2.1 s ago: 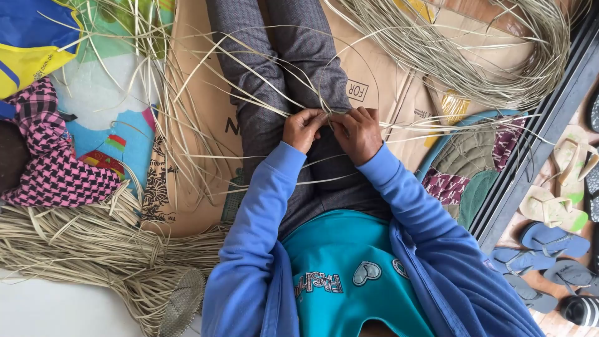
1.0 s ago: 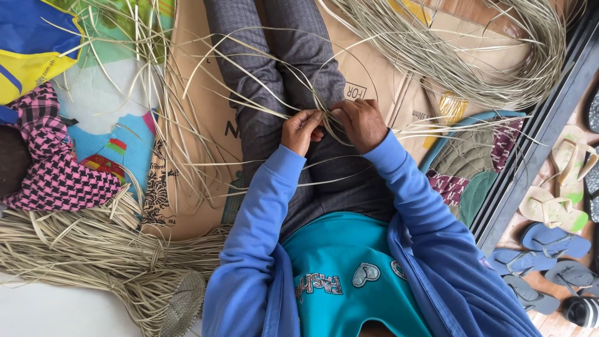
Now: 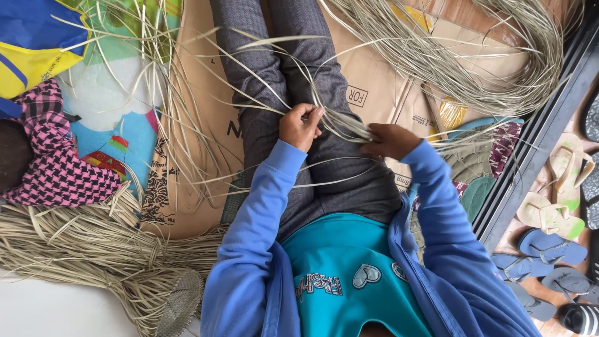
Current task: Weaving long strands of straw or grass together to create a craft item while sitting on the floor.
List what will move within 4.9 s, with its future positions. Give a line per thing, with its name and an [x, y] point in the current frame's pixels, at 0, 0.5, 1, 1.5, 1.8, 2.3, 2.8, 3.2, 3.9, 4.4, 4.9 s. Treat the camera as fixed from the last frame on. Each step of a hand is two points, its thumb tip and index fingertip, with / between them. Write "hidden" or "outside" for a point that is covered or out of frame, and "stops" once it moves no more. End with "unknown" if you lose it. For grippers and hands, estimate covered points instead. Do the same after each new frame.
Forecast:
single long straw strand: [329, 183] [329, 183] [328, 176] [332, 182] [333, 179] [413, 147] [322, 132] [260, 122] hidden hidden hidden
left hand: [322, 109]/[319, 112] [320, 109]/[318, 111] [318, 110]/[315, 111] [322, 114]/[320, 114] [321, 113]/[319, 109] [323, 110]/[321, 108] [323, 108]/[320, 106] [323, 117]/[321, 114] [318, 122]/[312, 119] [319, 117]/[315, 117] [320, 117]/[321, 114]
right hand: [360, 151]/[367, 137] [428, 154]/[437, 123] [374, 158]/[373, 156] [380, 162]/[374, 161] [376, 160]/[371, 160] [484, 139]/[487, 135] unknown

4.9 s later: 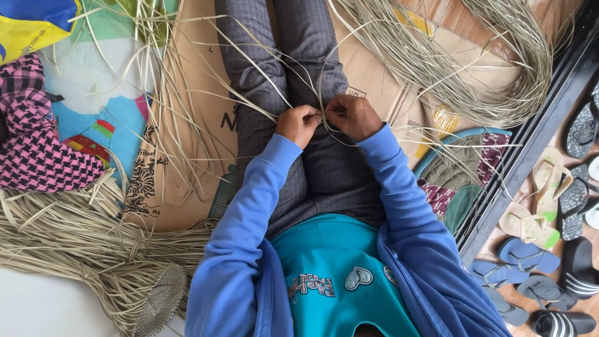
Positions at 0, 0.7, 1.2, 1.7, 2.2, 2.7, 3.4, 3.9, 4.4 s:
right hand: [329, 117]/[329, 111] [327, 118]/[332, 110] [326, 118]/[329, 116] [323, 108]/[326, 106] [332, 113]/[337, 109] [325, 102]/[325, 97] [325, 125]/[326, 120] [334, 125]/[339, 119] [331, 127]/[338, 125]

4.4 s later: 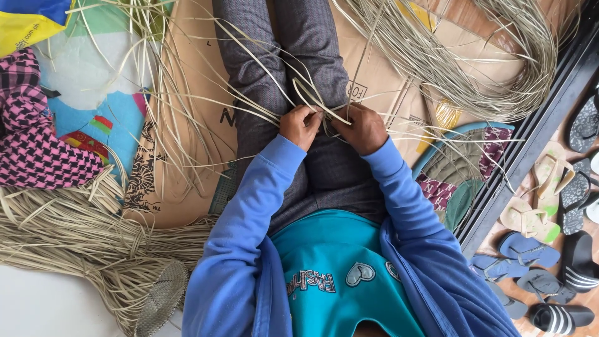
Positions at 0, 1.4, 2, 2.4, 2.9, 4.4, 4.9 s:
right hand: [333, 124]/[340, 122] [330, 96]/[341, 96] [329, 117]/[338, 117] [321, 100]/[332, 102] [337, 61]/[342, 63] [332, 125]/[334, 126] [337, 133]/[330, 125]

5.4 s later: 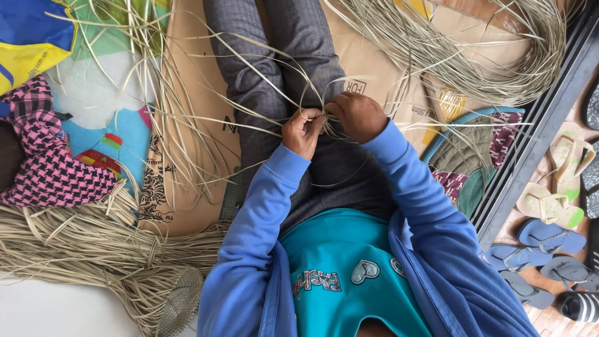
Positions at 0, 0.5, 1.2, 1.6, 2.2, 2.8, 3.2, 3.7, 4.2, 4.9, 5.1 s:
left hand: [323, 117]/[323, 117] [317, 111]/[320, 112] [274, 72]/[274, 76] [129, 16]/[140, 10] [316, 119]/[312, 119] [317, 116]/[314, 118] [318, 112]/[314, 111] [320, 120]/[315, 121] [318, 115]/[315, 114] [319, 117]/[318, 114] [322, 116]/[319, 114]
right hand: [325, 108]/[333, 111] [322, 116]/[317, 131] [323, 119]/[322, 136] [326, 122]/[327, 134] [324, 117]/[327, 130] [328, 115]/[333, 129] [330, 115]/[332, 130] [331, 114]/[332, 127] [331, 111]/[334, 127] [329, 123]/[336, 117] [331, 123]/[337, 118]

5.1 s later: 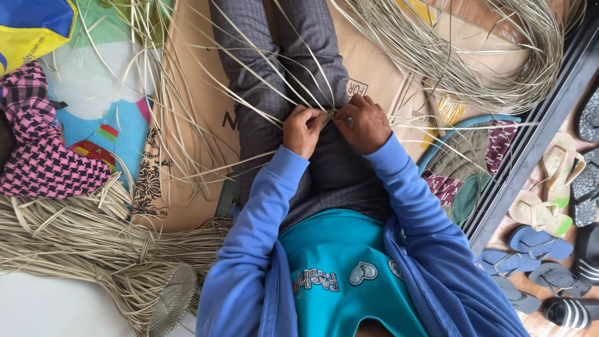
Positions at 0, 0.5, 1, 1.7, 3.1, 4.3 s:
right hand: [335, 124]/[341, 120] [333, 105]/[338, 102] [317, 107]/[323, 103] [334, 134]/[337, 136] [336, 124]/[340, 121] [387, 76]/[389, 46]

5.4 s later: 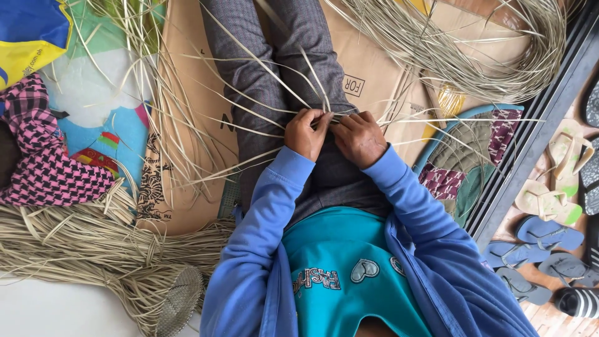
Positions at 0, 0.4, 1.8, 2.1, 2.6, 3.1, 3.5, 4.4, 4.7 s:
bunch of straw strands with woven knot: [330, 117] [325, 117] [329, 117] [332, 116] [323, 135] [329, 122] stops
left hand: [331, 116]/[325, 115] [322, 113]/[322, 119] [314, 119]/[320, 114] [322, 130]/[315, 132] [267, 56]/[274, 47] [238, 41]/[188, 33] [322, 122]/[319, 122] stops
right hand: [333, 132]/[338, 134] [339, 105]/[342, 108] [335, 120]/[335, 131] [338, 118]/[341, 133] [330, 139]/[330, 153] [332, 126]/[338, 143] [327, 126]/[343, 148] [333, 121]/[333, 117] [333, 118]/[332, 114]

